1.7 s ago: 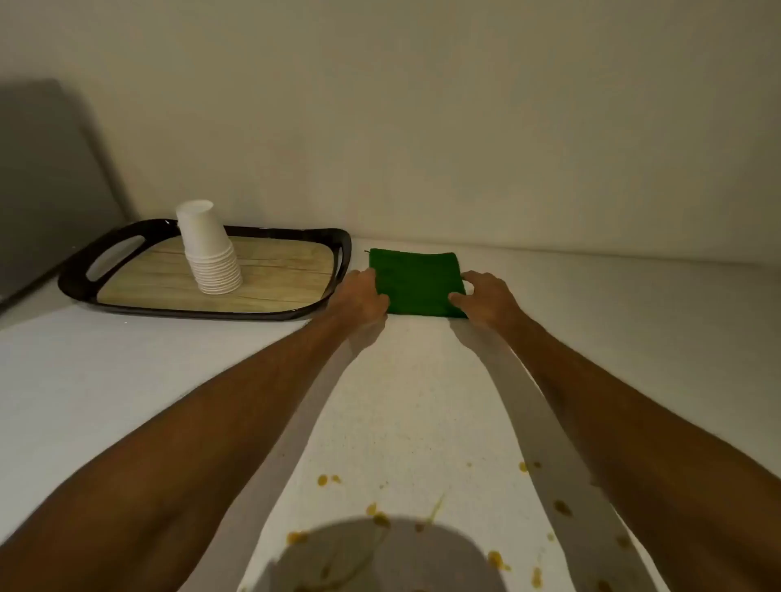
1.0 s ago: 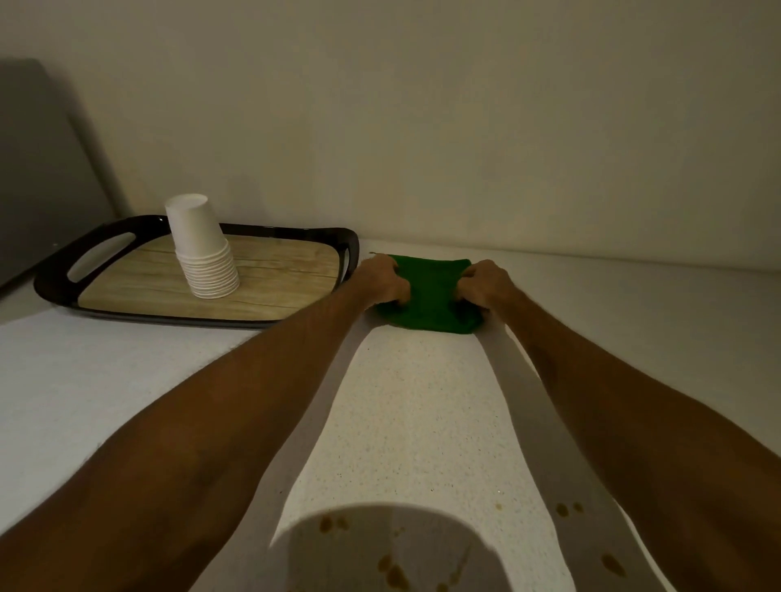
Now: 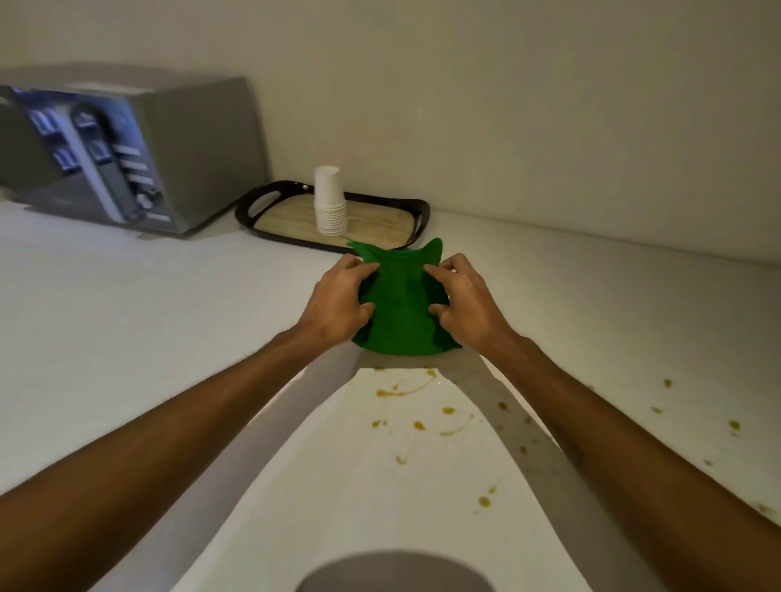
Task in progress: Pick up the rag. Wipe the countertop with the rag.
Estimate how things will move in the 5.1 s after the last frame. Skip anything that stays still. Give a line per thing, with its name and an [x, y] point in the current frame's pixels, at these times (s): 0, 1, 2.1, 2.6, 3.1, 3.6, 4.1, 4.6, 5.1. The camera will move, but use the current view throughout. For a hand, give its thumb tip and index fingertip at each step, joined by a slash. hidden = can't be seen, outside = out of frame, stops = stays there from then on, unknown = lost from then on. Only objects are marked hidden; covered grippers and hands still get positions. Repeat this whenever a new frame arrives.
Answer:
green rag: [402, 300] [326, 382] [332, 419] [451, 324] [380, 452] [414, 360] [442, 384] [392, 447] [441, 462]
left hand: [369, 310]/[369, 264] [275, 380]/[275, 363] [269, 361]/[269, 326] [272, 364]/[270, 327] [271, 364]/[269, 328] [273, 365]/[270, 329] [273, 365]/[270, 329] [310, 368]/[303, 335] [333, 375]/[330, 343]
right hand: [431, 310]/[427, 267] [326, 358]/[342, 330] [293, 444]/[301, 386] [402, 313]/[432, 297] [368, 488]/[342, 431] [360, 360]/[392, 332] [402, 392]/[415, 349] [361, 464]/[364, 404] [395, 464]/[386, 403]

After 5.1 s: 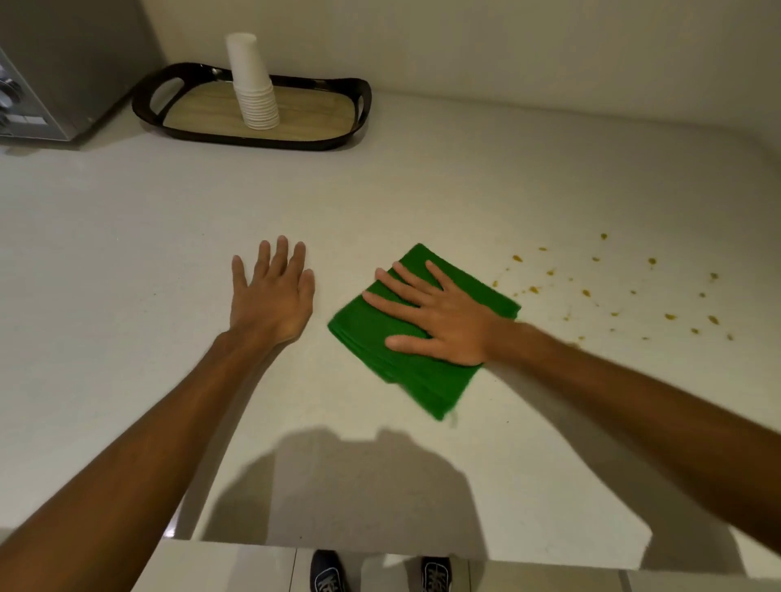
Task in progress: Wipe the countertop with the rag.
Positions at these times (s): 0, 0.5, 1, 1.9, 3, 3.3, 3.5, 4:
green rag: [427, 327] [455, 268] [491, 279] [495, 258] [515, 287] [552, 385] [577, 300] [548, 380]
left hand: [308, 272]/[295, 243] [317, 275]/[298, 244] [322, 276]/[298, 244] [323, 277]/[298, 244] [408, 283]/[383, 248] [409, 283]/[382, 247] [410, 284]/[383, 247] [428, 269]/[395, 240]
right hand: [387, 337]/[368, 287] [408, 272]/[425, 234] [462, 286]/[446, 245] [457, 256]/[460, 224] [470, 284]/[476, 248] [530, 401]/[492, 345] [539, 298]/[530, 258] [512, 399]/[489, 341]

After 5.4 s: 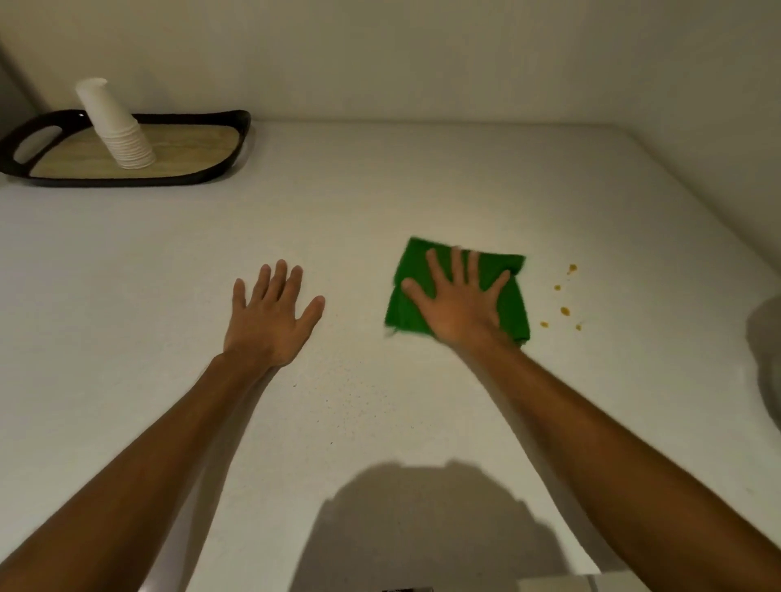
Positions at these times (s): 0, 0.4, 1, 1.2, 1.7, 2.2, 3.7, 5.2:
green rag: [459, 293] [497, 331] [402, 383] [426, 382] [480, 260] [593, 282] [504, 342] [521, 282]
left hand: [317, 299]/[294, 265] [317, 299]/[294, 266] [315, 299]/[293, 268] [323, 291]/[301, 262] [413, 273]/[392, 247] [431, 280]/[405, 248] [376, 285]/[358, 258] [358, 296]/[342, 262]
right hand: [409, 278]/[437, 251] [461, 344]/[445, 296] [352, 402]/[356, 341] [393, 410]/[372, 351] [445, 261]/[450, 230] [545, 265]/[572, 247] [475, 306]/[496, 276] [471, 276]/[478, 242]

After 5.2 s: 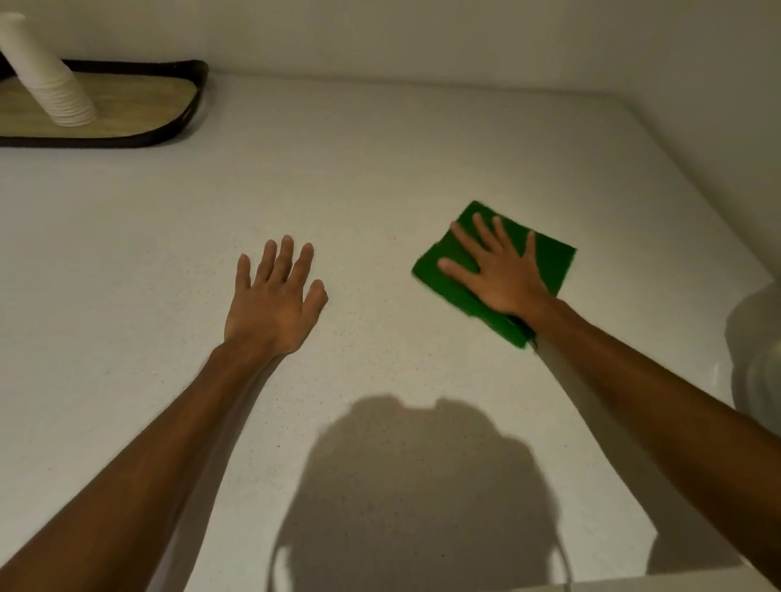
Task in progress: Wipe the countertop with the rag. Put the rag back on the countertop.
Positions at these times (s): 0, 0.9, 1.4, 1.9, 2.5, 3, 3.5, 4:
green rag: [497, 271] [471, 273] [400, 289] [406, 289] [411, 289] [316, 171] [272, 101] [276, 109]
left hand: [318, 284]/[303, 244] [297, 285]/[273, 248] [309, 289]/[276, 257] [352, 287]/[329, 254] [368, 299]/[361, 263] [278, 188]/[254, 123] [231, 90]/[223, 36] [262, 122]/[254, 108]
right hand: [443, 263]/[455, 224] [423, 253]/[447, 220] [360, 264]/[388, 224] [437, 252]/[438, 247] [451, 240]/[414, 215] [366, 174]/[365, 119] [320, 103]/[318, 76] [299, 119]/[309, 132]

